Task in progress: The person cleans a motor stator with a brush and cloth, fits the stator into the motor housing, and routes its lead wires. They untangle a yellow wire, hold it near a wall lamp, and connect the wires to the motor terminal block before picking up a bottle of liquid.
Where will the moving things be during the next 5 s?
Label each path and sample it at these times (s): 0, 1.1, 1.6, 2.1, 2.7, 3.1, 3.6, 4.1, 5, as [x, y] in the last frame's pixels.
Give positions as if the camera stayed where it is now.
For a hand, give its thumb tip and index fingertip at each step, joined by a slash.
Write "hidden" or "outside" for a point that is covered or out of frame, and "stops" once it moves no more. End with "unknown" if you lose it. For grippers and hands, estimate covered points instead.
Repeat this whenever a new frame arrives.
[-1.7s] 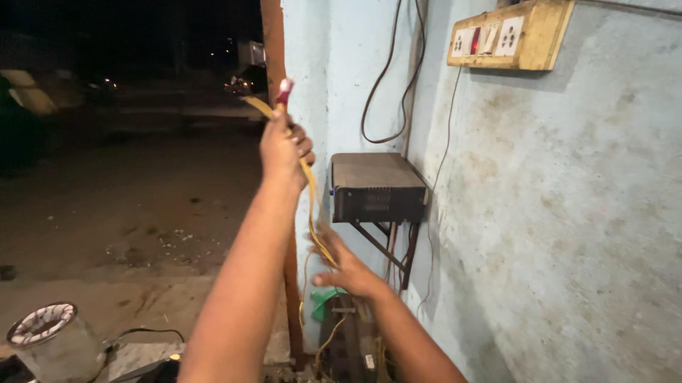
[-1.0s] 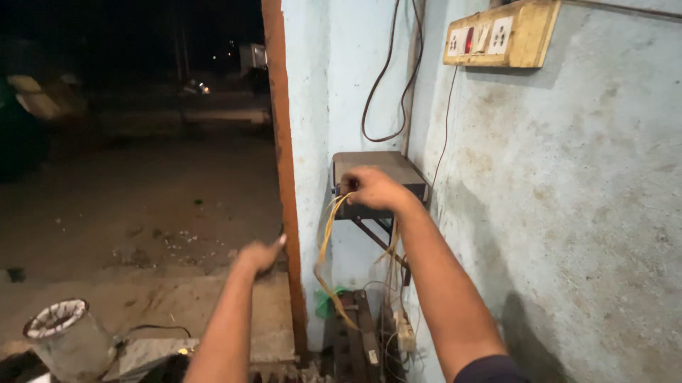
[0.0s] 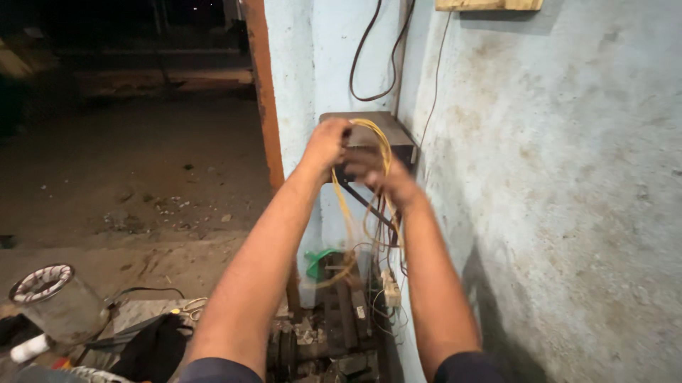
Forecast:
yellow wire: [378, 149] [368, 193] [377, 154] [358, 121] hidden hidden hidden hidden hidden
left hand: [351, 117]/[360, 120] [348, 145]/[355, 156] [361, 121]/[369, 135] [340, 217]/[340, 207] outside outside outside outside outside
right hand: [364, 177]/[356, 138] [344, 221]/[372, 191] [375, 190]/[393, 153] [341, 83]/[361, 78] outside/[169, 378] [118, 363]/[127, 364] outside/[56, 379] outside [122, 381]/outside

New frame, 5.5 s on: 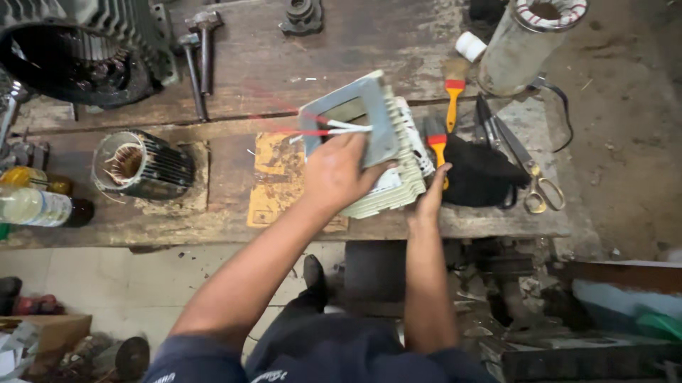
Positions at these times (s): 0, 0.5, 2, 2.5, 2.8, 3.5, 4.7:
pale green finned motor housing with white-wrapped stator: [368, 147] [334, 153] [327, 164] [355, 164] [323, 161] [307, 162] [259, 159]
left hand: [392, 166]/[367, 142] [286, 174]/[273, 160] [266, 175]/[260, 160] [253, 155]/[283, 171] [268, 131]/[292, 135] [248, 142]/[263, 146] [101, 261]/[98, 249]
right hand: [452, 161]/[413, 146] [382, 170]/[401, 161] [354, 215]/[387, 192] [386, 208]/[413, 188] [358, 191]/[393, 158] [317, 172]/[348, 146] [121, 256]/[122, 240]

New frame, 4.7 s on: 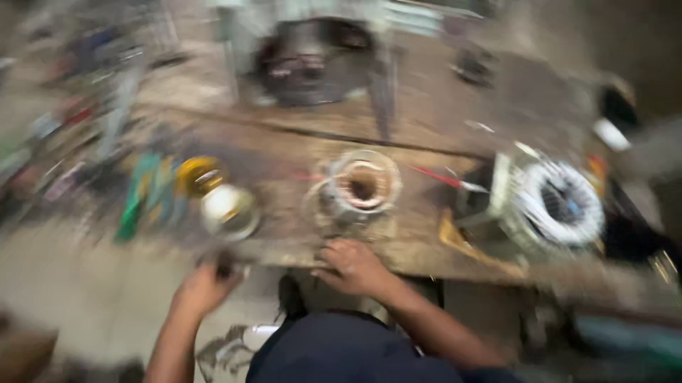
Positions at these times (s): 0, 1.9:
left hand: [244, 274]/[225, 257] [273, 274]/[255, 272]
right hand: [317, 276]/[319, 259] [548, 196]/[560, 189]

